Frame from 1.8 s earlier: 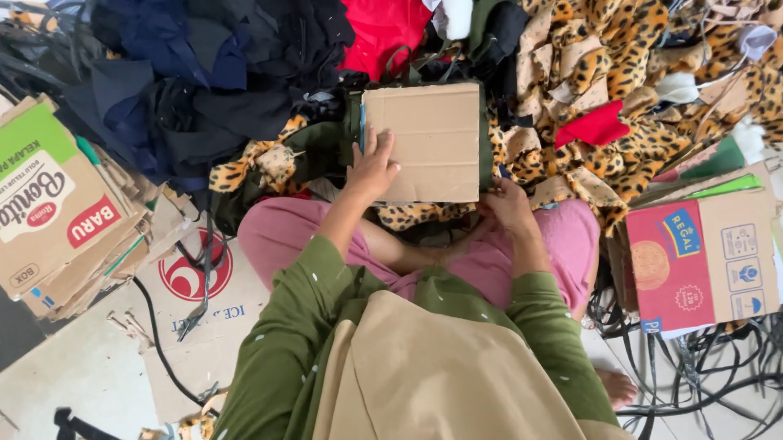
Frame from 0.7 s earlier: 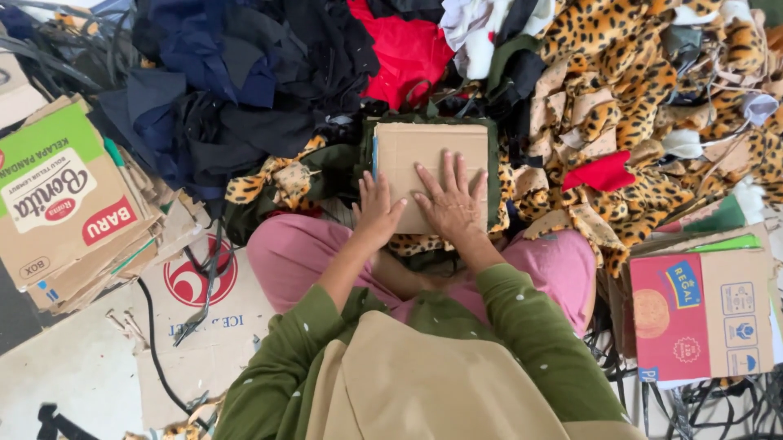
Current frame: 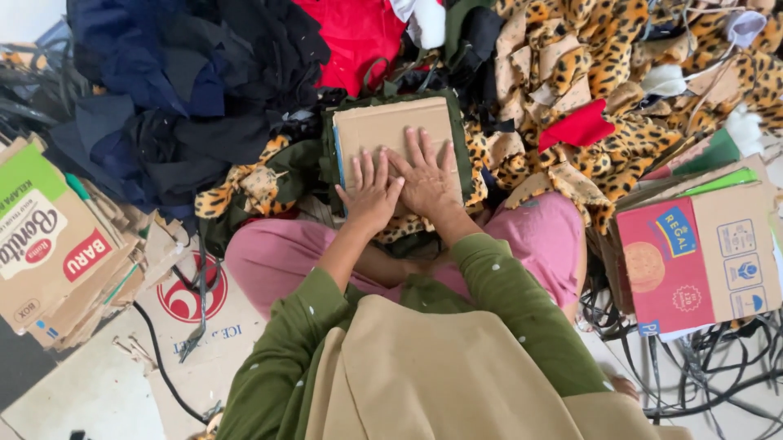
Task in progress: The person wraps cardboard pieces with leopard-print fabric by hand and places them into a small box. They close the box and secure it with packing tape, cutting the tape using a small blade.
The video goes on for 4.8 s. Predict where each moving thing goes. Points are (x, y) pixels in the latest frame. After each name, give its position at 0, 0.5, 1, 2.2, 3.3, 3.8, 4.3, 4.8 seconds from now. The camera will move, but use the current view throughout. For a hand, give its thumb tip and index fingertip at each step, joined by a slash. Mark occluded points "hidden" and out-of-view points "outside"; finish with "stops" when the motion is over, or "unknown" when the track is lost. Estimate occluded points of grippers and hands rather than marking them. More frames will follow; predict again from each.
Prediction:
square cardboard piece on green fabric stack: (396, 156) (403, 157) (413, 156) (401, 169) stops
wide leopard-print fabric scrap: hidden hidden hidden hidden (467, 202) (371, 176) (357, 167) (366, 165)
left hand: (401, 178)/(383, 154) (362, 181)/(338, 172) (347, 188)/(336, 180) (385, 181)/(369, 159) (438, 194)/(429, 162) (342, 197)/(334, 172) (370, 209)/(355, 179) (386, 224)/(370, 187)
right hand: (384, 176)/(384, 149) (446, 159)/(461, 136) (462, 149)/(473, 124) (380, 182)/(376, 154) (470, 189)/(466, 184) (383, 138)/(382, 140) (358, 161)/(353, 127) (392, 151)/(388, 130)

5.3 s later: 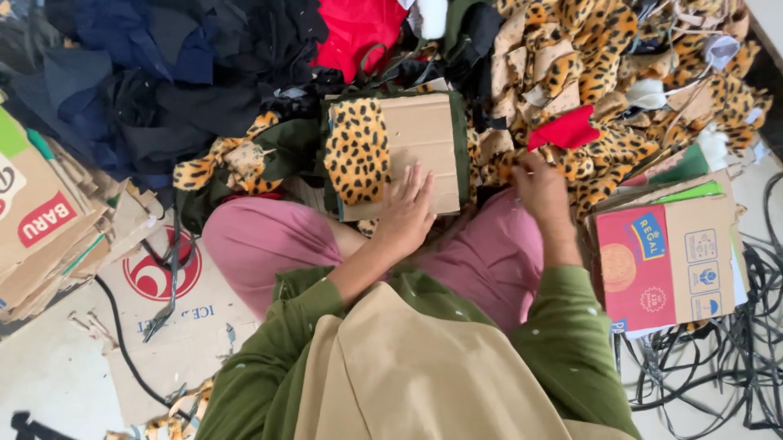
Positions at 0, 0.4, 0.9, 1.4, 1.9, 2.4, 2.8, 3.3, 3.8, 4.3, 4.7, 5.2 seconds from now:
notched leopard-print fabric strip: (524, 165) (432, 183) (389, 150) (401, 146) stops
narrow leopard-print fabric strip: hidden hidden hidden (493, 150) (520, 118) (428, 137) (434, 112) (431, 137) stops
small leopard-print fabric strip: hidden hidden hidden hidden hidden hidden hidden hidden hidden hidden (512, 165) (400, 182)
left hand: (435, 214)/(432, 174) (418, 196)/(414, 181) (364, 195)/(373, 174) (412, 201)/(412, 177) (403, 211)/(409, 183) (399, 219)/(401, 188) (398, 213)/(400, 184) (398, 208)/(402, 181) (377, 192)/(375, 161) (372, 210)/(364, 174) (383, 198)/(377, 167) (393, 196)/(398, 189)
right hand: (512, 171)/(518, 165) (443, 161)/(450, 162) (393, 150)/(405, 93) (501, 152)/(497, 139) (531, 123)/(535, 121) (440, 129)/(438, 133) (448, 111)/(450, 87) (445, 189)/(457, 165) (403, 157)/(401, 128) (414, 149)/(417, 126) (506, 165)/(520, 163) (407, 189)/(417, 195)

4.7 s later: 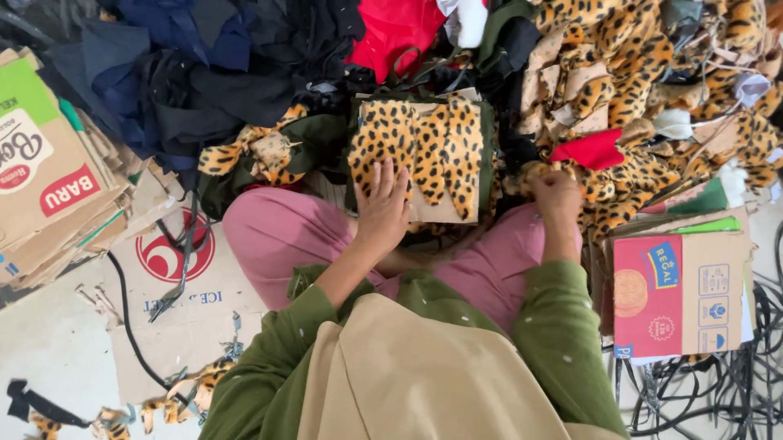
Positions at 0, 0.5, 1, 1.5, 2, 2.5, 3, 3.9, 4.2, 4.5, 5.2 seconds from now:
small leopard-print fabric strip: (533, 178) (428, 186) (394, 202) (422, 180) (419, 202) (410, 200) (408, 196) (408, 196) (408, 196) (408, 196) hidden
large leopard-print fabric scrap: hidden hidden hidden hidden hidden hidden hidden (594, 188) (589, 180) (561, 216) (386, 184)
left hand: (407, 200)/(404, 168) (420, 199)/(423, 192) (388, 209)/(391, 216) (396, 208)/(389, 221) (383, 213)/(381, 213) (377, 200)/(377, 180) (455, 208)/(463, 185) (449, 206)/(459, 186) (426, 203)/(436, 184) (451, 202)/(458, 184) (341, 172)/(382, 174)
right hand: (527, 178)/(541, 177) (434, 193)/(444, 200) (425, 180)/(398, 193) (448, 161)/(458, 140) (460, 206)/(460, 192) (434, 203)/(436, 186) (529, 183)/(537, 176) (568, 194)/(581, 192) (609, 186)/(610, 195) (614, 197)/(606, 159) (417, 178)/(403, 162)

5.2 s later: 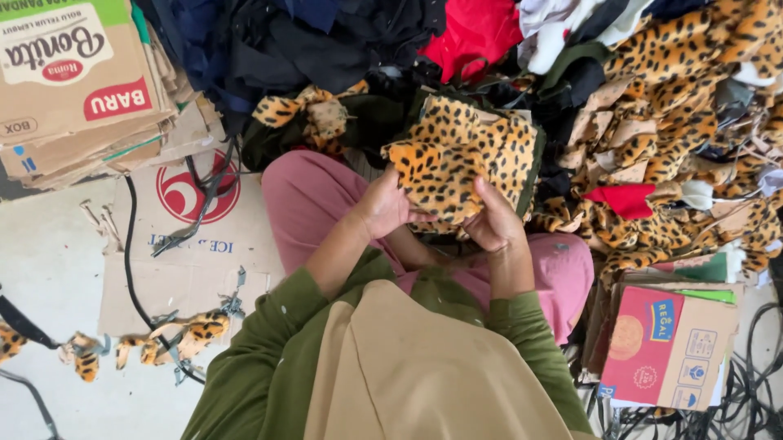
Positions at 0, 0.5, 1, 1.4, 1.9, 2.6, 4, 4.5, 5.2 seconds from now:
large leopard-print fabric scrap: (438, 178) (460, 175) (468, 165) (506, 158) (454, 186) (432, 188) (502, 136) (452, 152) (474, 147)
left hand: (399, 155)/(433, 168) (398, 143)/(431, 161) (431, 180)/(429, 163) (433, 166)/(438, 159) (437, 198)/(436, 186) (418, 198)/(419, 185) (444, 167)/(443, 148) (409, 155)/(423, 148) (437, 167)/(437, 136)
right hand: (476, 179)/(458, 162) (483, 190)/(491, 173) (501, 166)/(503, 158) (539, 149)/(533, 141) (452, 195)/(456, 205) (420, 199)/(423, 207) (539, 145)/(559, 120) (495, 141)/(512, 127) (511, 156)/(515, 139)

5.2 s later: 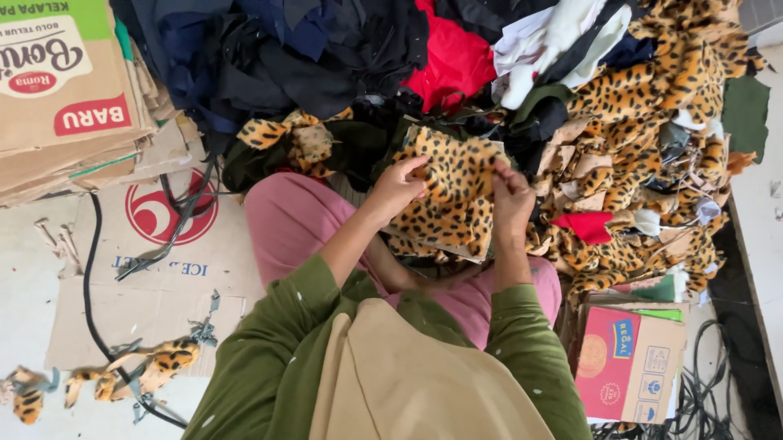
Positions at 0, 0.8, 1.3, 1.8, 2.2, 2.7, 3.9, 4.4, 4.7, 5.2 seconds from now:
tapered leopard-print fabric strip: hidden hidden hidden hidden (551, 239) (514, 233) (439, 208) (441, 220) (441, 217) (437, 214)
left hand: (424, 186)/(423, 156) (425, 192)/(419, 165) (428, 201)/(420, 172) (429, 216)/(428, 185) (473, 243)/(484, 211) (493, 253)/(505, 214) (398, 213)/(398, 200) (400, 213)/(401, 196) (400, 202)/(400, 180) (434, 223)/(436, 192)
right hand: (492, 178)/(496, 163) (489, 184)/(489, 170) (432, 180)/(446, 156) (493, 192)/(505, 178) (533, 245)/(539, 242) (527, 208)/(539, 209) (487, 190)/(495, 195) (494, 221)/(501, 225) (488, 216)/(521, 197) (439, 194)/(448, 170)

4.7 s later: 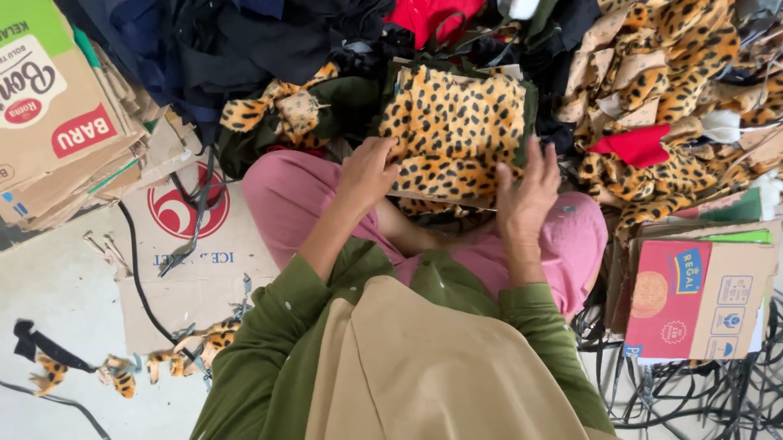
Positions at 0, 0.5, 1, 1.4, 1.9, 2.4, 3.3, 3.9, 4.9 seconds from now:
leopard-print fabric scrap: hidden hidden hidden (602, 160) (494, 190) (474, 202) (480, 215) (463, 166) (461, 162)
left hand: (398, 167)/(396, 142) (439, 183)/(438, 148) (461, 182)/(460, 145) (512, 195)/(513, 155) (491, 190)/(483, 194) (470, 231)/(482, 177) (446, 218)/(457, 197) (418, 166)/(420, 130) (451, 182)/(458, 143)
right hand: (499, 165)/(534, 138) (440, 150)/(447, 121) (557, 171)/(585, 167) (620, 181)/(608, 181) (528, 180)/(508, 179) (472, 172)/(463, 177) (513, 227)/(505, 207) (504, 164)/(527, 123) (527, 151)/(542, 131)

